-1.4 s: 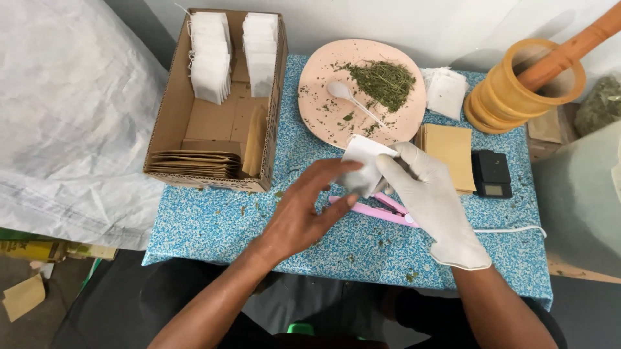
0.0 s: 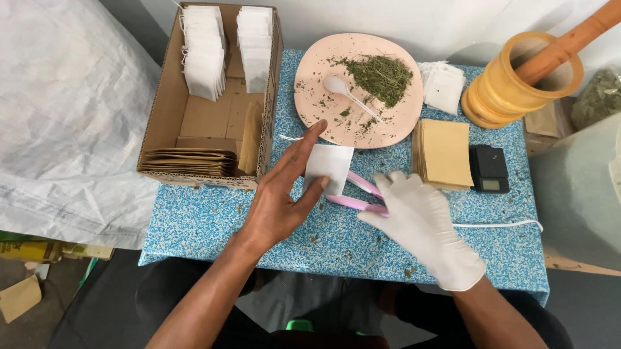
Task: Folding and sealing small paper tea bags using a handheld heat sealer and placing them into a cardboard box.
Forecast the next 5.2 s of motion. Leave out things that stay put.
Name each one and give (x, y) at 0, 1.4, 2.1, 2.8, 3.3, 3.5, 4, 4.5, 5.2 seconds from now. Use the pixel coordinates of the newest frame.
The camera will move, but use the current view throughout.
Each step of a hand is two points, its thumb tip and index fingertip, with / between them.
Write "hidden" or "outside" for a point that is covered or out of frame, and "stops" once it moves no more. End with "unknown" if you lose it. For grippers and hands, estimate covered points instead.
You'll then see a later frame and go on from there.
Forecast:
white paper tea bag: (329, 168) (355, 202) (357, 204) (356, 188) (355, 189) (354, 188) (354, 189) (351, 186) (343, 181)
pink handheld heat sealer: (371, 199) (381, 192) (378, 193) (372, 196) (370, 197) (368, 196) (368, 198) (362, 194) (365, 168)
left hand: (322, 179)/(321, 125) (350, 207)/(349, 160) (353, 208)/(354, 163) (353, 211)/(348, 154) (351, 210)/(349, 155) (350, 209)/(349, 157) (349, 208)/(354, 172) (345, 204)/(347, 161) (334, 182)/(316, 143)
right hand: (359, 204)/(380, 177) (385, 206)/(379, 188) (382, 203)/(380, 202) (372, 207)/(373, 203) (370, 209)/(367, 196) (368, 208)/(359, 195) (367, 209)/(364, 199) (364, 205)/(367, 202) (364, 177)/(360, 173)

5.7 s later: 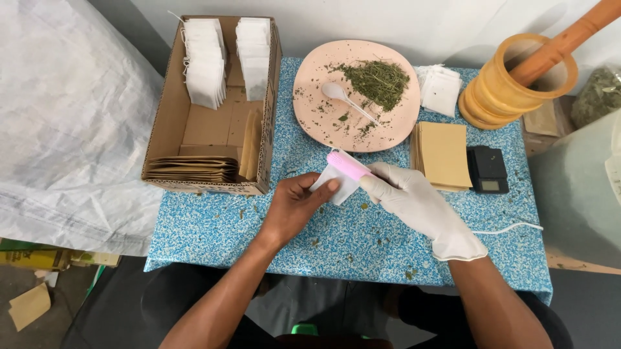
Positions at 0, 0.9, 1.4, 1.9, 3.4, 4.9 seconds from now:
right hand: (359, 173)/(357, 189) (360, 174)/(359, 193) (361, 175)/(359, 195) (358, 177)/(358, 194) (353, 185)/(353, 176) (349, 187)/(349, 171)

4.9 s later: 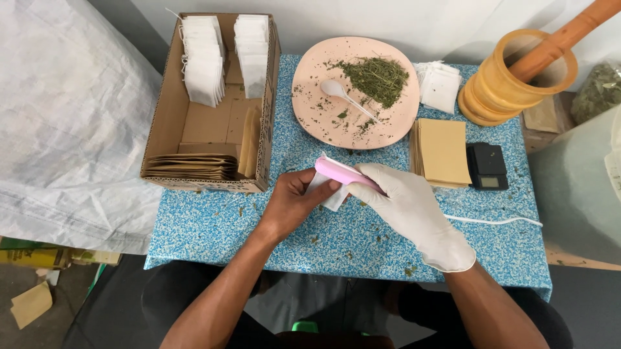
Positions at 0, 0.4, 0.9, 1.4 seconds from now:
white paper tea bag: (330, 188) (330, 188) (328, 184) (317, 168)
pink handheld heat sealer: (348, 175) (348, 175) (349, 176) (375, 161)
left hand: (337, 183)/(343, 183) (338, 184)/(343, 182) (337, 181)/(341, 181) (321, 168)/(329, 172)
right hand: (348, 184)/(348, 169) (348, 185)/(348, 169) (348, 187)/(348, 165) (372, 175)/(374, 148)

